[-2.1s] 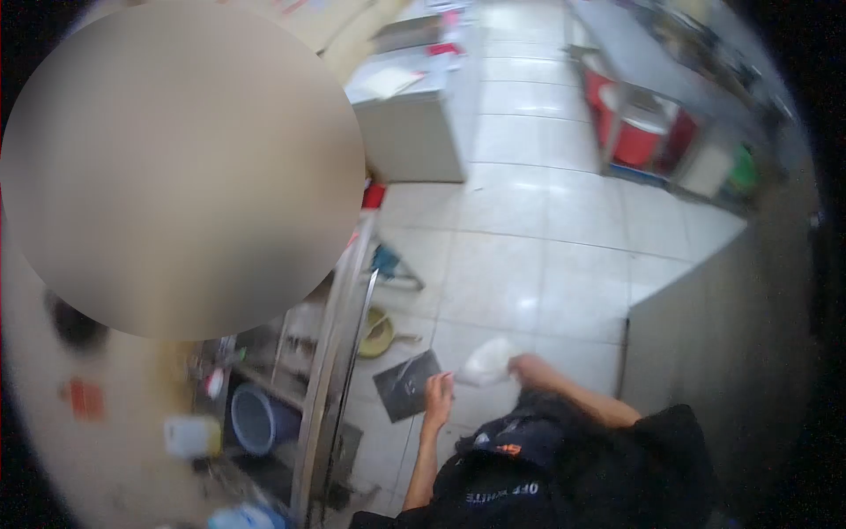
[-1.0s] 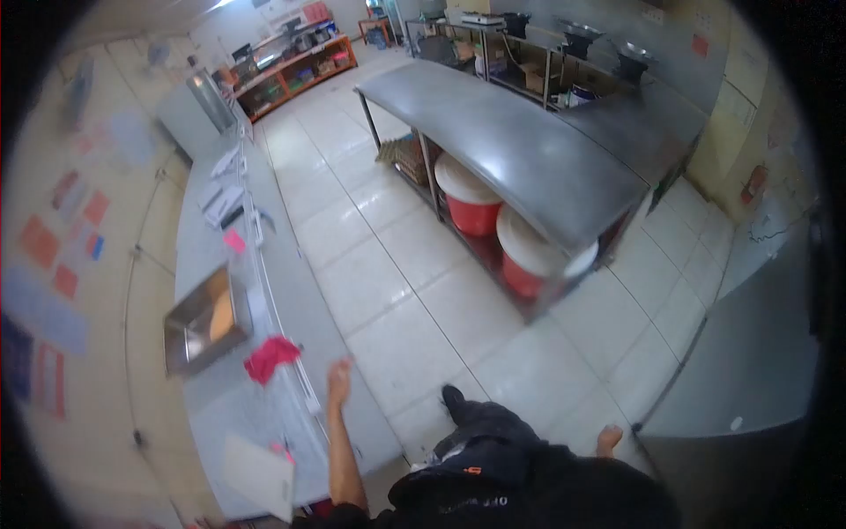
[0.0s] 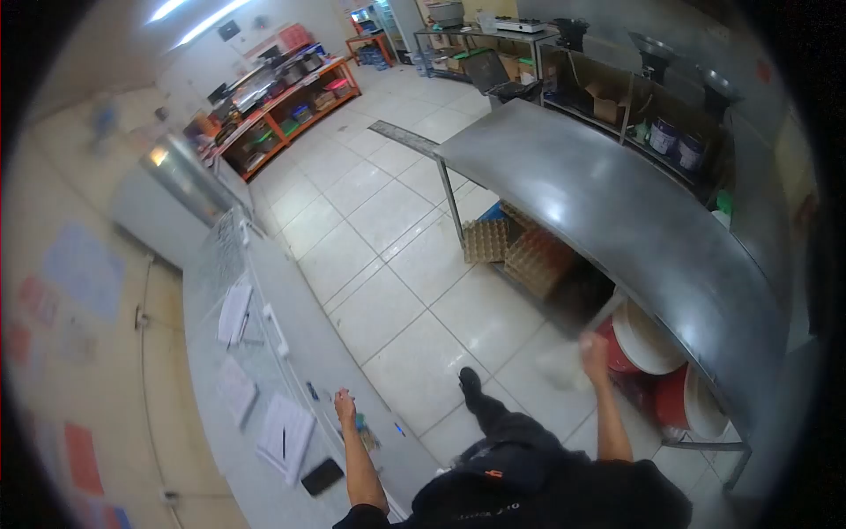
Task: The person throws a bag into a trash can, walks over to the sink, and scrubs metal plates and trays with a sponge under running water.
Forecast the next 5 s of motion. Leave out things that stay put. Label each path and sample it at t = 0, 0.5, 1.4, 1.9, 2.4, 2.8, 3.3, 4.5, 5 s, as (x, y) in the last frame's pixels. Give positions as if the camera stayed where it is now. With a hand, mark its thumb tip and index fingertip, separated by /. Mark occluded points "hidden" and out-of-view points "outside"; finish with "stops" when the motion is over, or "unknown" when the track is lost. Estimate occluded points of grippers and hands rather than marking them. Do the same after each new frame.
translucent white plastic bag: (562, 366) (431, 254) (433, 139) (492, 107) (520, 98) (518, 95) (518, 95) hidden hidden
left hand: (344, 382)/(350, 383) (346, 318)/(349, 324) (364, 125)/(367, 129) (390, 88)/(390, 92) (416, 72)/(415, 75) (435, 63)/(436, 67) (471, 47)/(473, 50) (438, 197)/(441, 203) (481, 245)/(482, 247)
right hand: (586, 339)/(587, 341) (413, 176)/(412, 176) (415, 71)/(414, 73) (473, 49)/(471, 50) (495, 57)/(499, 59) (469, 80)/(470, 82) (391, 100)/(391, 99) (356, 191)/(358, 192) (360, 383)/(361, 387)

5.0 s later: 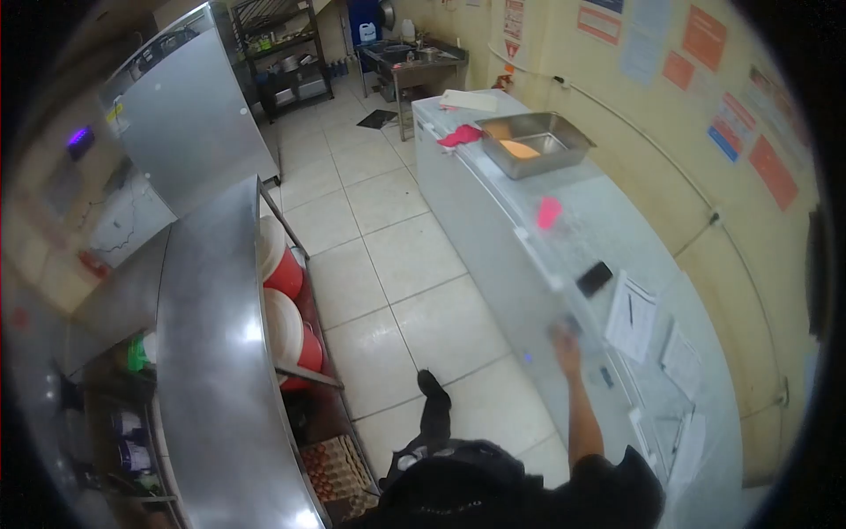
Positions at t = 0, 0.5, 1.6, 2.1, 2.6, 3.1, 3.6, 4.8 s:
left hand: (382, 482)/(382, 484) (310, 209)/(313, 214) (276, 118)/(277, 122) (304, 102)/(304, 105) (312, 84)/(311, 86) (337, 57)/(338, 60) (380, 37)/(381, 38) (413, 54)/(414, 58)
right hand: (557, 343)/(556, 343) (484, 314)/(484, 308) (356, 128)/(357, 129) (358, 81)/(361, 82) (360, 56)/(362, 57) (367, 51)/(368, 52) (392, 38)/(393, 41) (413, 52)/(414, 53)

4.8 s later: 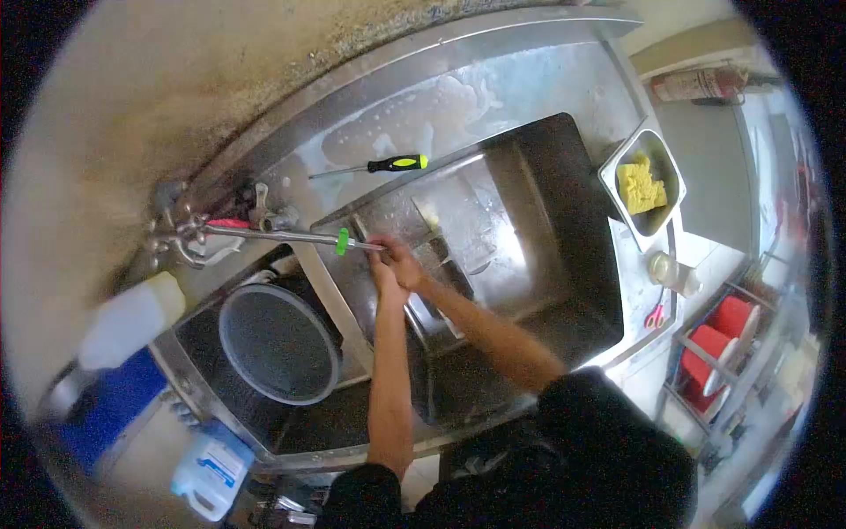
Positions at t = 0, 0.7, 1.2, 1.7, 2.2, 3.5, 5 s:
yellow sponge: (641, 186) (641, 186) (641, 163) (608, 200) (560, 247) (530, 271) (554, 299)
perforated metal strainer tray: (443, 274) (443, 274) (448, 288) (450, 281) (435, 256) (463, 224) (531, 229)
left hand: (373, 245)/(386, 233) (375, 232)/(379, 226) (418, 277)/(403, 271) (423, 277)/(415, 268) (407, 249)/(399, 245) (463, 220)/(459, 226) (439, 230)/(429, 226)
right hand: (378, 248)/(370, 237) (599, 217)/(619, 193) (637, 159)/(640, 144) (621, 171)/(620, 166) (571, 259)/(571, 241) (529, 243)/(526, 249) (556, 279)/(559, 266)

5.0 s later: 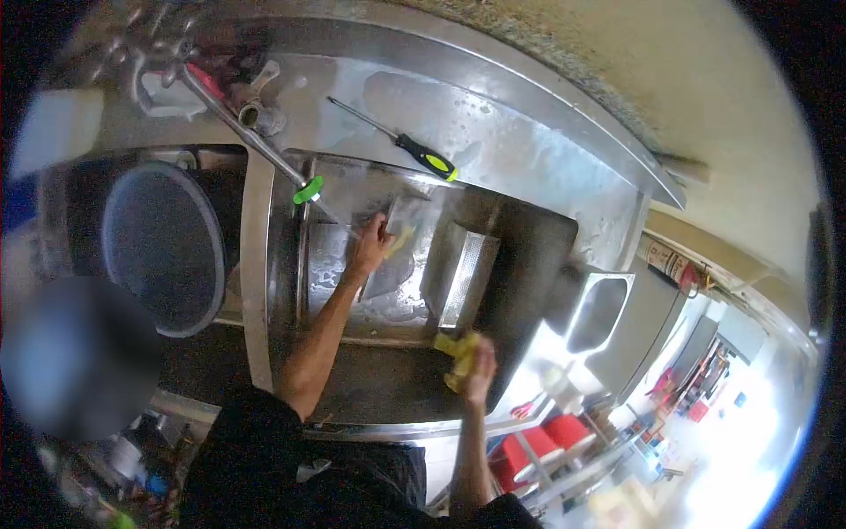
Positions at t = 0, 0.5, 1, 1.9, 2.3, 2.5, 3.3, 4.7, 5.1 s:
yellow sponge: (459, 358) (603, 311) (588, 298) (582, 324) (627, 317) (643, 263) hidden (375, 238) (394, 271)
flat rectangular metal plate: (394, 251) (378, 235) (381, 233) (406, 231) (375, 228) (373, 222) (385, 242) (349, 239) (359, 226)
steel wool scourer: (598, 313) (598, 313) (594, 308) (588, 300) (603, 298) (600, 221) (567, 187) stops
small square steel pan: (598, 313) (598, 313) (598, 313) (598, 313) (605, 305) (605, 293) stops
left hand: (392, 233)/(384, 221) (361, 242)/(357, 231) (374, 269)/(374, 270) (390, 213)/(388, 209) (345, 204)/(350, 202) (361, 211)/(352, 207) (369, 230)/(372, 234) (340, 248)/(328, 222) (336, 237)/(340, 233)
right hand: (476, 346)/(480, 334) (617, 304)/(618, 299) (592, 296)/(598, 282) (576, 307)/(595, 291) (609, 310)/(631, 297) (625, 268)/(651, 242) (587, 282)/(594, 264) (375, 246)/(381, 225) (389, 285)/(396, 261)

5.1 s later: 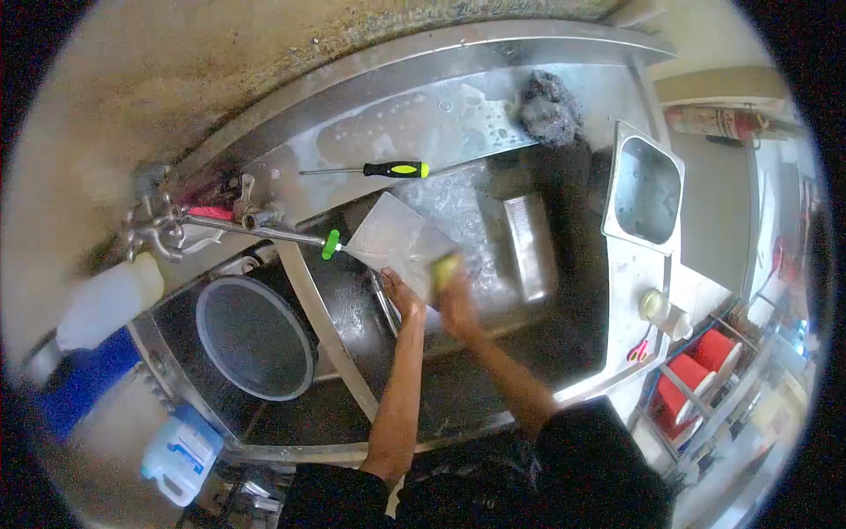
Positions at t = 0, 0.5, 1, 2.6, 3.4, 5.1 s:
yellow sponge: (446, 271) (381, 253) (434, 239) (454, 255) (430, 216) (404, 262)
flat rectangular metal plate: (400, 247) (423, 279) (423, 266) (417, 244) (427, 275) (426, 240)
left hand: (383, 267)/(391, 260) (393, 269)/(396, 268) (413, 248)/(414, 237) (415, 260)/(408, 253) (417, 291)/(394, 268) (386, 250)/(411, 241)
right hand: (445, 286)/(445, 262) (401, 247)/(391, 225) (438, 246)/(427, 232) (457, 263)/(467, 246) (424, 224)/(419, 201) (406, 266)/(407, 246)

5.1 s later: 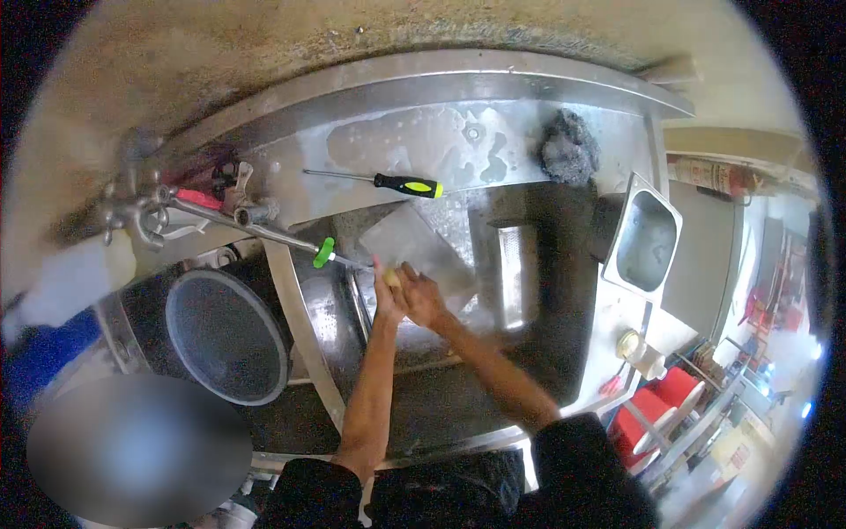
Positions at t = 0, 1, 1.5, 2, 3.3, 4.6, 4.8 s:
yellow sponge: (393, 278) (444, 305) (468, 317) (418, 286) (406, 248) (219, 263) (529, 297)
flat rectangular metal plate: (418, 258) (414, 289) (418, 303) (402, 259) (413, 289) (392, 260) (402, 270)
metal faucet handle: (152, 186) (152, 186) (152, 186) (152, 186) (152, 186) (154, 194) (126, 215)
left hand: (375, 263)/(403, 257) (390, 262)/(386, 272) (391, 287)/(396, 295) (377, 271)/(384, 265) (380, 265)/(390, 265) (380, 277)/(378, 268) (384, 271)/(380, 265)
right hand: (394, 282)/(397, 261) (421, 243)/(414, 213) (477, 325)/(465, 303) (422, 292)/(421, 265) (400, 235)/(402, 206) (170, 184)/(206, 198) (557, 243)/(560, 200)

